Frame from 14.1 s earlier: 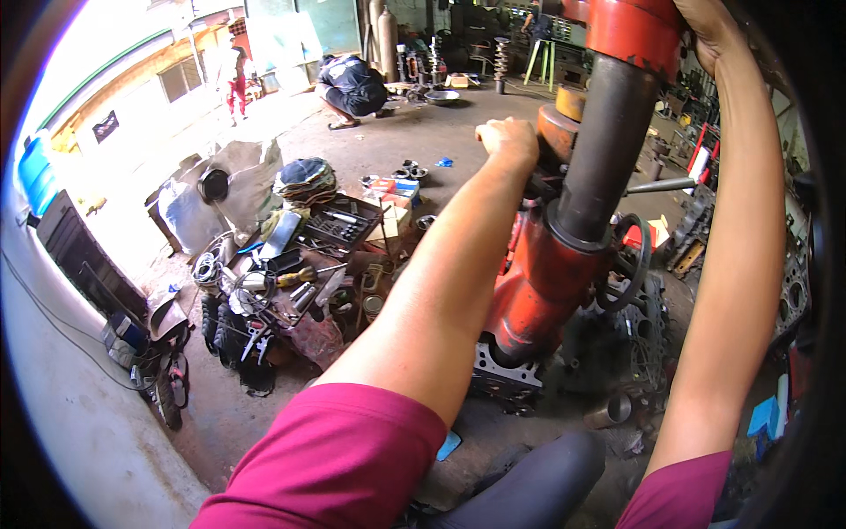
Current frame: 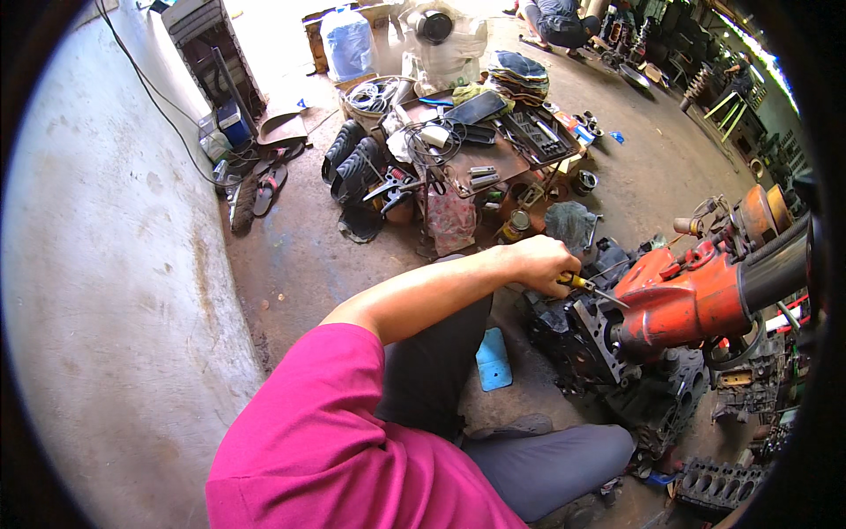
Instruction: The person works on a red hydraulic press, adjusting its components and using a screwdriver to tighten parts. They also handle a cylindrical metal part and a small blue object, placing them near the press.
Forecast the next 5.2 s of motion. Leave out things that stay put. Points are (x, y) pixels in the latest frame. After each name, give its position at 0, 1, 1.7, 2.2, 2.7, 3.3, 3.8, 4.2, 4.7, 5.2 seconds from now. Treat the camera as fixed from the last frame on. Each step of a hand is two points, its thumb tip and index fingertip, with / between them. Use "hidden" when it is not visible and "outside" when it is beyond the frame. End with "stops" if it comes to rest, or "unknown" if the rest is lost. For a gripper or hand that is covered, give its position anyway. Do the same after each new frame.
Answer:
yellow-handled screwdriver: (586, 284) (587, 305) (581, 298) (577, 307) (577, 316) (580, 318) (677, 329) (675, 313) stops
cylindrical steel cutter holder: hidden hidden hidden hidden hidden (613, 357) (573, 288) (534, 197) (517, 187) (503, 179)
left hand: (561, 294)/(568, 278) (562, 305)/(570, 291) (562, 298)/(568, 285) (563, 310)/(570, 295) (572, 326)/(561, 307) (587, 334)/(559, 317) (659, 341)/(645, 339) (660, 326)/(649, 320) (660, 331)/(650, 325) (663, 325)/(655, 318)

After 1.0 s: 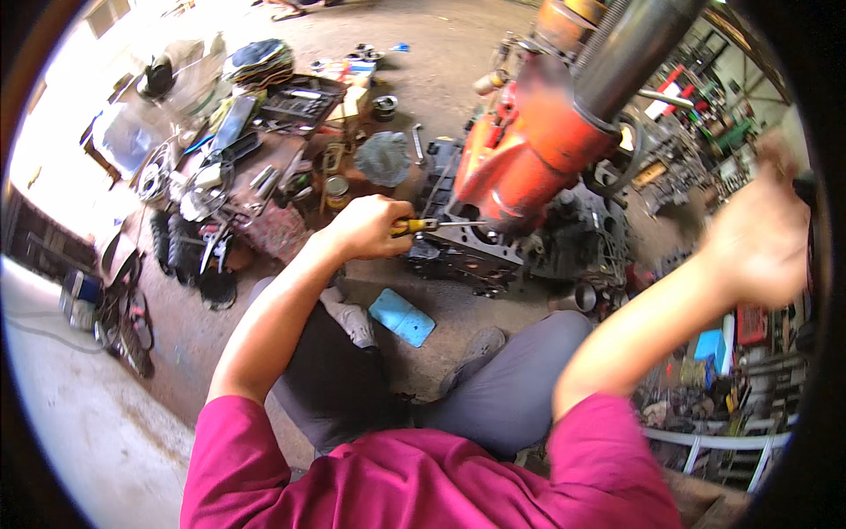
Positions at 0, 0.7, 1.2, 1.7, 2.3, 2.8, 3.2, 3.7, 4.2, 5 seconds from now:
yellow-handled screwdriver: (430, 225) (428, 218) (431, 228) (437, 235) (434, 240) (528, 194) (511, 181) (514, 186) (510, 179) (442, 128)
cylindrical steel cutter holder: hidden hidden hidden hidden (500, 246) (404, 220) (305, 173) (292, 172) (282, 171) (270, 187)
left hand: (406, 243)/(406, 223) (410, 230)/(410, 214) (420, 240)/(418, 222) (438, 248)/(418, 237) (450, 250)/(416, 251) (513, 220)/(502, 223) (501, 207)/(491, 204) (503, 212)/(495, 209) (499, 207)/(493, 200) (434, 151)/(442, 156)

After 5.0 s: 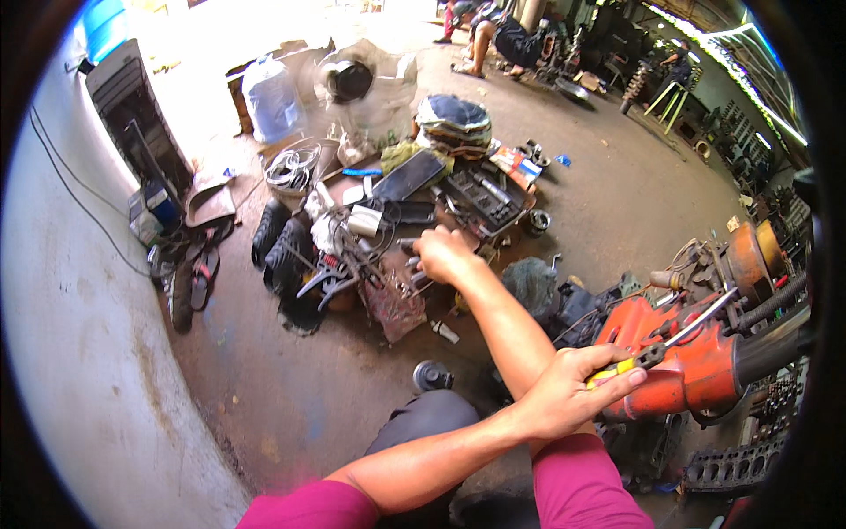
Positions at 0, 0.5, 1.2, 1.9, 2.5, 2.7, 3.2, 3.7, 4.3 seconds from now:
yellow-handled screwdriver: (650, 356) (468, 218) (434, 243) stops
cylindrical steel cutter holder: hidden hidden (540, 369) (618, 322) (620, 321) (595, 286) (565, 272) (532, 249) (514, 248)
left hand: (637, 377)/(630, 372) (468, 241)/(459, 234) (537, 354)/(535, 335) (616, 344)/(619, 333) (630, 331)/(623, 309) (594, 295)/(598, 273) (558, 265)/(567, 257) (523, 243)/(533, 231) (504, 240)/(517, 229)
right hand: (422, 267)/(421, 259) (458, 270)/(458, 261) (547, 378)/(549, 361) (524, 388)/(516, 392) (486, 216)/(495, 210) (472, 189)/(478, 183) (473, 183)/(481, 178) (495, 180)/(495, 176) (476, 181)/(479, 181)

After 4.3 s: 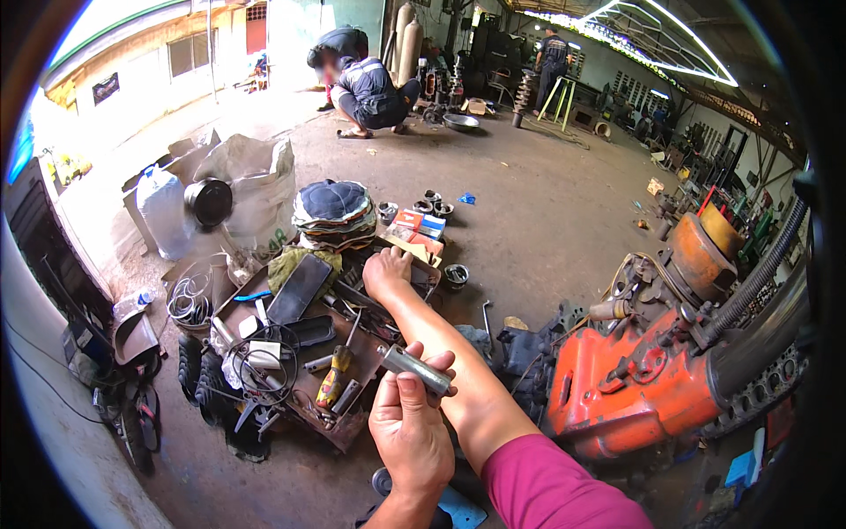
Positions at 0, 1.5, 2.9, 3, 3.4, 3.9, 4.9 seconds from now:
cylindrical steel cutter holder: (416, 370) (490, 445) (527, 456) (528, 457) (526, 456) (526, 442) (529, 439)
dark metal micrometer gauge with blue end: hidden (558, 453) (571, 442) (572, 444) (567, 448) (526, 449) (519, 461)
left hand: (397, 377)/(413, 348) (501, 454)/(492, 441) (533, 468)/(531, 436) (534, 466)/(531, 436) (532, 457)/(523, 450) (537, 447)/(521, 436) (539, 451)/(518, 443)
right hand: (374, 267)/(378, 265) (531, 485)/(537, 478) (526, 480)/(540, 474) (528, 479)/(541, 475) (528, 479)/(537, 478) (502, 475)/(505, 475) (495, 476)/(502, 472)

